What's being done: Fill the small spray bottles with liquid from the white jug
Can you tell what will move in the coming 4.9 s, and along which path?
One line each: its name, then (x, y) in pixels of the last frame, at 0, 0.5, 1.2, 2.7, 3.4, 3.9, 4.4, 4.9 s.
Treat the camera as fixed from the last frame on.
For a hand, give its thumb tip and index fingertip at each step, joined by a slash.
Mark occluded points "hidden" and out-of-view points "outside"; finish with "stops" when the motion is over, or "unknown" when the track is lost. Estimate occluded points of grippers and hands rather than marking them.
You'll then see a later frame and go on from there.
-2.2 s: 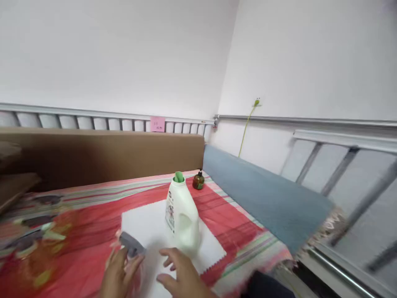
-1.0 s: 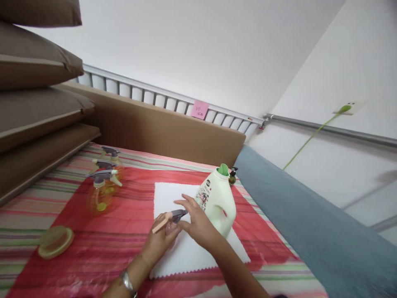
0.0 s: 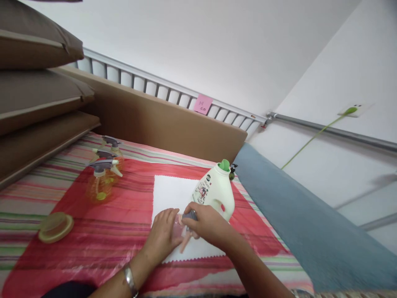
clear pink spray bottle: (178, 228) (176, 225) (177, 227) (170, 218) (174, 216) (194, 215) (171, 211) (173, 208)
grey and peach trigger spray head: (190, 220) (184, 211) (182, 212) (143, 186) (132, 182) (136, 189) (150, 197) (154, 197)
left hand: (183, 237)/(181, 212) (183, 234)/(179, 211) (182, 236)/(183, 214) (148, 194)/(154, 192) (136, 187)/(143, 186) (143, 193)/(146, 196) (156, 199)/(164, 196) (159, 199)/(168, 196)
right hand: (187, 220)/(185, 219) (194, 210)/(191, 205) (189, 214)/(174, 210) (182, 219)/(179, 208) (183, 225)/(188, 205) (209, 220)/(194, 216) (172, 226)/(180, 200) (172, 218)/(179, 198)

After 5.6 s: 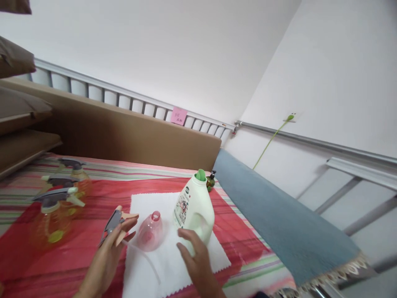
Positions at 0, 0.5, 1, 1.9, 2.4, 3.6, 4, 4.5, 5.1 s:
grey and peach trigger spray head: (115, 222) (112, 224) (118, 222) (123, 220) (126, 221) (130, 221) stops
white jug with green spout: (195, 212) (193, 214) (214, 230) (211, 239) (213, 238) (216, 235) (216, 234) stops
left hand: (121, 224)/(134, 219) (125, 225)/(127, 225) (126, 226)/(128, 229) (125, 225)/(136, 221) (129, 226)/(140, 221) stops
right hand: (181, 243)/(182, 228) (200, 217)/(202, 221) (218, 211)/(220, 213) (207, 222)/(208, 217) (206, 220)/(208, 214) (203, 217)/(209, 211) (202, 215)/(209, 210) (201, 215)/(209, 208) (200, 214)/(207, 206)

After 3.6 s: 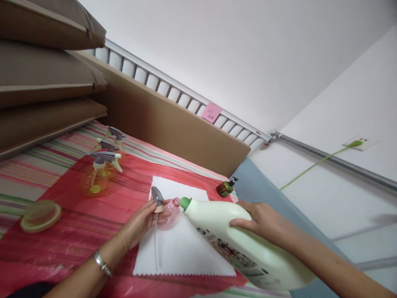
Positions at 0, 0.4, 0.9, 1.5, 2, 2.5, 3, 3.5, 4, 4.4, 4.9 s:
grey and peach trigger spray head: (157, 197) (157, 197) (157, 197) (157, 197) (157, 197) (157, 197) (157, 196) (157, 197) (157, 197) (156, 197) (151, 191)
left hand: (158, 202)/(166, 201) (158, 202)/(166, 201) (157, 202)/(166, 201) (157, 202)/(166, 201) (157, 201)/(166, 201) (158, 201)/(166, 201) (158, 201)/(165, 200) (158, 201)/(166, 200) (158, 201)/(166, 202) (158, 201)/(166, 200) (152, 195)/(161, 193)

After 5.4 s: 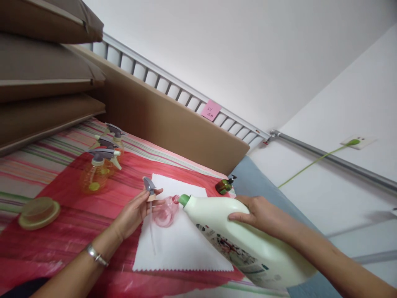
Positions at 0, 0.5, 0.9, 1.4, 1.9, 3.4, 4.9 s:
grey and peach trigger spray head: (150, 187) (148, 186) (149, 187) (150, 186) (146, 187) (178, 187) (173, 190)
white jug with green spout: (244, 238) (235, 235) (220, 205) (207, 188) (208, 189) (217, 189) (217, 189)
left hand: (150, 191)/(160, 190) (149, 190)/(158, 190) (149, 190)/(158, 189) (149, 190)/(159, 190) (148, 191)/(154, 190) (183, 197)/(182, 188) (177, 200)/(177, 194)
right hand: (230, 214)/(232, 210) (243, 220)/(244, 225) (227, 208)/(227, 214) (209, 194)/(210, 198) (207, 201)/(211, 198) (210, 276)/(203, 269) (175, 206)/(177, 196)

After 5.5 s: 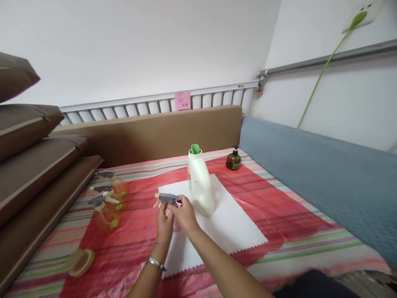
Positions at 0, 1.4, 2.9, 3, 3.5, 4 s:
grey and peach trigger spray head: (168, 199) (165, 200) (168, 199) (172, 200) (175, 204) (174, 202)
left hand: (174, 207)/(173, 201) (176, 206)/(171, 198) (170, 197)/(174, 195) (170, 197)/(174, 196) (174, 199)/(178, 198) (171, 197)/(173, 196)
right hand: (172, 205)/(175, 199) (168, 203)/(172, 203) (172, 205)/(170, 205) (173, 207)/(171, 202) (172, 210)/(170, 204) (170, 211)/(169, 205)

